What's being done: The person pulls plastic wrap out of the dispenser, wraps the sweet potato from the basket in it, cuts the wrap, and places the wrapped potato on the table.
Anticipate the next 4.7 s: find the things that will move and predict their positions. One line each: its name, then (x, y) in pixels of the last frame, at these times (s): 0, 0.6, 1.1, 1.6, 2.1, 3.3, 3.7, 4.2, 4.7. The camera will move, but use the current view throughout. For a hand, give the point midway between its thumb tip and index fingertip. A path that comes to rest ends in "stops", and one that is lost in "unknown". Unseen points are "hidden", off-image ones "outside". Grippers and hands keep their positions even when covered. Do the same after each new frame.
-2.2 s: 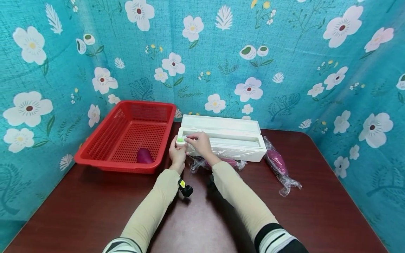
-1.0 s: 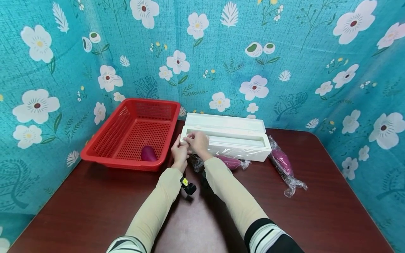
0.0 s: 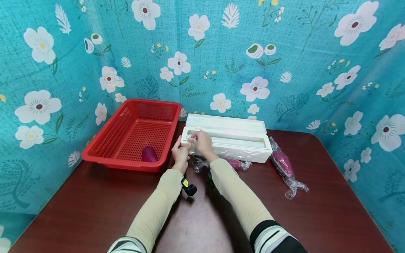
green slide cutter: hidden (198, 141) (199, 142) (202, 142) (214, 143) (227, 144) (229, 144) (247, 147) (249, 147)
right hand: (193, 139) (202, 141) (204, 141) (206, 141) (219, 143) (232, 144) (235, 144) (253, 146) (255, 147)

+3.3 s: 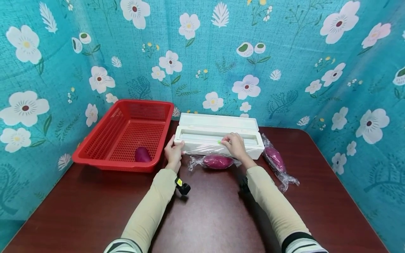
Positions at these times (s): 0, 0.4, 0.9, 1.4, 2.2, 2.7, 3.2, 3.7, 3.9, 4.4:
green slide cutter: (220, 142) (222, 142) (240, 144) (242, 145) hidden hidden (262, 146) stops
right hand: (225, 142) (228, 142) (245, 144) (248, 144) (247, 145) (258, 144) (260, 143) (259, 143) (256, 145) (251, 155)

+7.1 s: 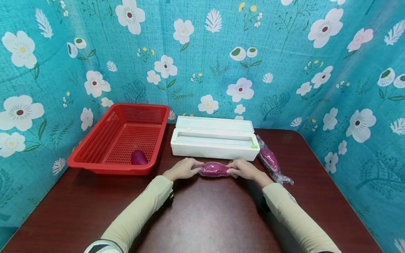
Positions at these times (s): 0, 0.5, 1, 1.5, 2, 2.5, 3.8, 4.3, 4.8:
plastic-wrapped purple sweet potato: (214, 169) (213, 168) (214, 169) (217, 168) (253, 168) (265, 175) (261, 173) stops
left hand: (206, 168) (205, 172) (206, 173) (208, 164) (207, 165) (209, 169) (194, 142) (190, 142) (188, 142)
right hand: (229, 171) (227, 168) (224, 171) (230, 172) (264, 175) (274, 182) (251, 145) (252, 147) (254, 146)

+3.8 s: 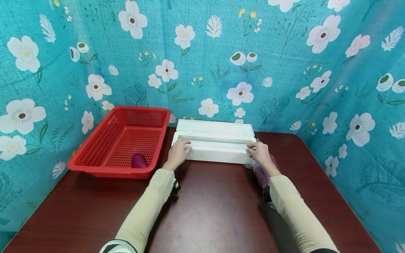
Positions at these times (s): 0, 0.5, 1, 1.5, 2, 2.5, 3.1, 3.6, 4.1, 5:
clear plastic wrap sheet: hidden (217, 144) (216, 144) (216, 143) (217, 143) (216, 142) (218, 140) (218, 137) (218, 133) (219, 126)
left hand: (194, 145) (190, 145) (188, 145) (186, 141) (187, 140) (187, 136) (187, 130) (186, 124) (186, 116) (186, 100)
right hand: (251, 148) (253, 151) (254, 150) (254, 146) (251, 145) (252, 142) (255, 135) (258, 129) (261, 122) (266, 107)

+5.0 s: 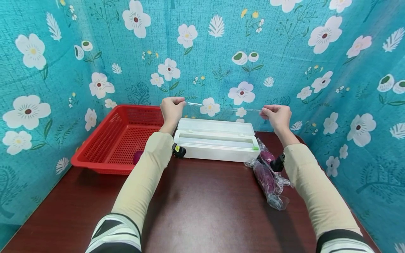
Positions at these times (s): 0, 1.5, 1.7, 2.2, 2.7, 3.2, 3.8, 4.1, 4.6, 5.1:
clear plastic wrap sheet: (220, 124) (225, 115) (225, 115) (226, 119) (225, 128) (225, 147) (220, 174) (220, 184) (216, 192) (216, 193)
left hand: (188, 99) (190, 79) (189, 78) (187, 86) (179, 102) (174, 138) (171, 182) (171, 197) (177, 213) (181, 213)
right hand: (267, 107) (282, 89) (284, 88) (290, 95) (295, 112) (295, 157) (283, 208) (278, 222) (260, 223) (256, 221)

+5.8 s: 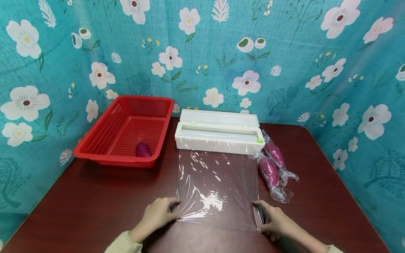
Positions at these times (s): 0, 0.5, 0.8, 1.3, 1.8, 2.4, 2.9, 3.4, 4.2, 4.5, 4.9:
bare purple sweet potato: (143, 150) (143, 150) (143, 150) (143, 150) (143, 150) (145, 152) (145, 151) (145, 149) (147, 148) (146, 143) (148, 133)
left hand: (184, 210) (181, 209) (179, 196) (166, 163) (153, 147) (148, 144) (147, 148) (149, 149) (148, 144) (145, 138) (147, 126)

